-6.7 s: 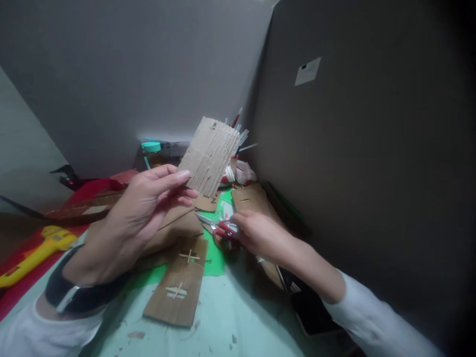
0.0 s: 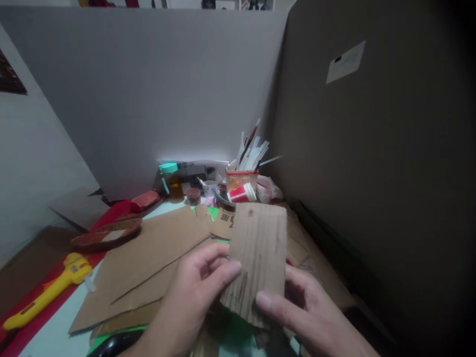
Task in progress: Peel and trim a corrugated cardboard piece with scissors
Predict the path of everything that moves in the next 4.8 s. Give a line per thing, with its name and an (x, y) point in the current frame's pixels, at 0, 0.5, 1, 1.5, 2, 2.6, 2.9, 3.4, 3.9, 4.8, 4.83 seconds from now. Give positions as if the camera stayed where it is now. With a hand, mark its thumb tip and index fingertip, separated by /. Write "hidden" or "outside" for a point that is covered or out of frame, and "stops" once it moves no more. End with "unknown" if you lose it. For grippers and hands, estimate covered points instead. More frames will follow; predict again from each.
small corrugated cardboard piece: (257, 260) (277, 254) (280, 258) (272, 263) (266, 266) (265, 267) (267, 263) (271, 256) (276, 265) (264, 269) (264, 269)
left hand: (243, 257)/(243, 254) (247, 283)/(246, 281) (240, 273)/(246, 291) (241, 273)/(242, 291) (244, 271)/(239, 290) (241, 270)/(236, 289) (238, 264)/(234, 283) (214, 260)/(210, 278) (248, 279)/(237, 302) (235, 276)/(220, 295) (235, 275)/(219, 294)
right hand: (261, 287)/(242, 269) (265, 284)/(251, 276) (261, 287)/(245, 272) (263, 290)/(246, 271) (266, 295)/(247, 266) (268, 290)/(247, 264) (269, 281)/(250, 256) (267, 277)/(253, 264) (261, 303)/(252, 285) (266, 300)/(247, 266) (265, 299)/(247, 266)

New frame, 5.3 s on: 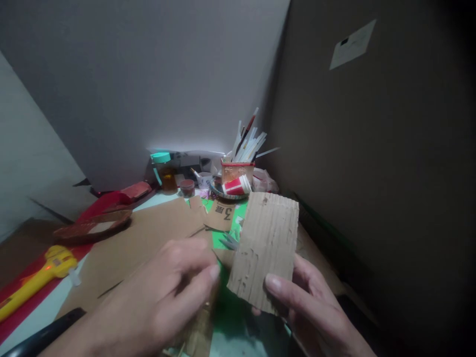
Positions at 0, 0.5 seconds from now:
small corrugated cardboard piece: (266, 251) (244, 245)
left hand: (220, 265)/(203, 302) (248, 266)/(264, 241)
right hand: (267, 272)/(249, 253) (267, 269)/(257, 275)

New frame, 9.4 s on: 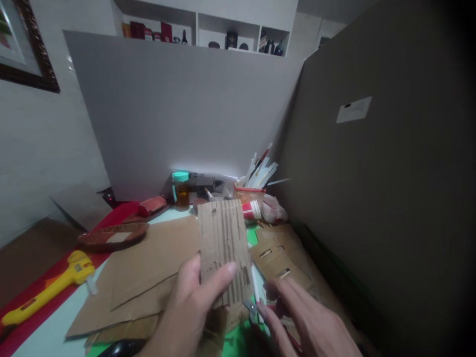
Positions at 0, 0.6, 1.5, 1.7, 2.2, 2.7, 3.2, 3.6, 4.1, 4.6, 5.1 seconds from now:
small corrugated cardboard piece: (225, 254) (242, 275) (249, 285) (247, 284) (242, 273) (245, 276) (243, 277) (246, 279) (246, 277) (244, 275) (241, 278)
left hand: (236, 255)/(236, 249) (259, 286)/(256, 294) (257, 285)/(256, 272) (256, 286)/(255, 273) (253, 274)/(256, 269) (256, 284)/(257, 274) (267, 298)/(264, 293) (266, 296)/(266, 292) (260, 288)/(262, 283) (253, 282)/(255, 276) (266, 304)/(263, 296)

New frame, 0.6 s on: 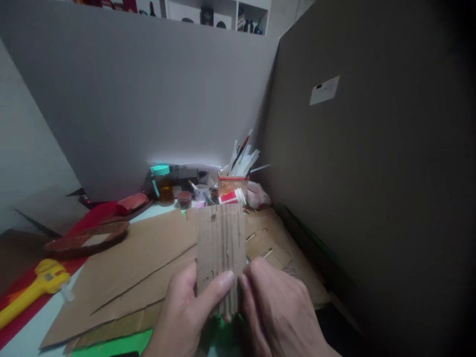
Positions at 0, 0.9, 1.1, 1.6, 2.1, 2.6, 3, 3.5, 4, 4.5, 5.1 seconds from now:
small corrugated cardboard piece: (221, 260) (227, 268) (226, 267) (221, 258) (223, 261) (222, 262) (225, 263) (225, 261) (223, 260) (220, 263) (224, 265)
left hand: (236, 268)/(235, 276) (234, 267)/(236, 255) (233, 268)/(236, 256) (230, 258)/(236, 252) (233, 266)/(236, 257) (243, 277)/(243, 273) (243, 276)/(245, 272) (238, 270)/(242, 264) (232, 265)/(236, 259) (242, 283)/(242, 276) (239, 278)/(241, 274)
right hand: (245, 282)/(251, 307) (258, 276)/(267, 309) (258, 275)/(268, 308) (268, 279)/(276, 303) (255, 287)/(247, 270) (256, 287)/(248, 287) (264, 277)/(259, 287) (265, 277)/(266, 286) (256, 282)/(253, 276) (263, 288)/(250, 285) (264, 285)/(264, 298)

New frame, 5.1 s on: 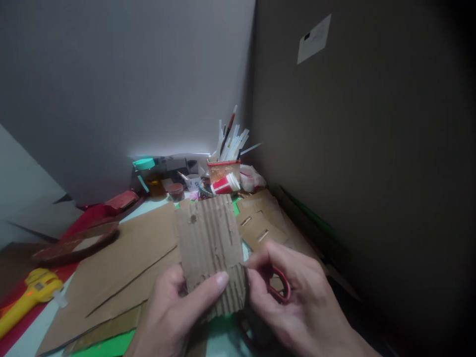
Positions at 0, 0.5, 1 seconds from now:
left hand: (227, 268)/(232, 262) (225, 260)/(230, 248) (227, 264)/(233, 252)
right hand: (256, 271)/(255, 285) (259, 262)/(266, 278) (251, 269)/(249, 286)

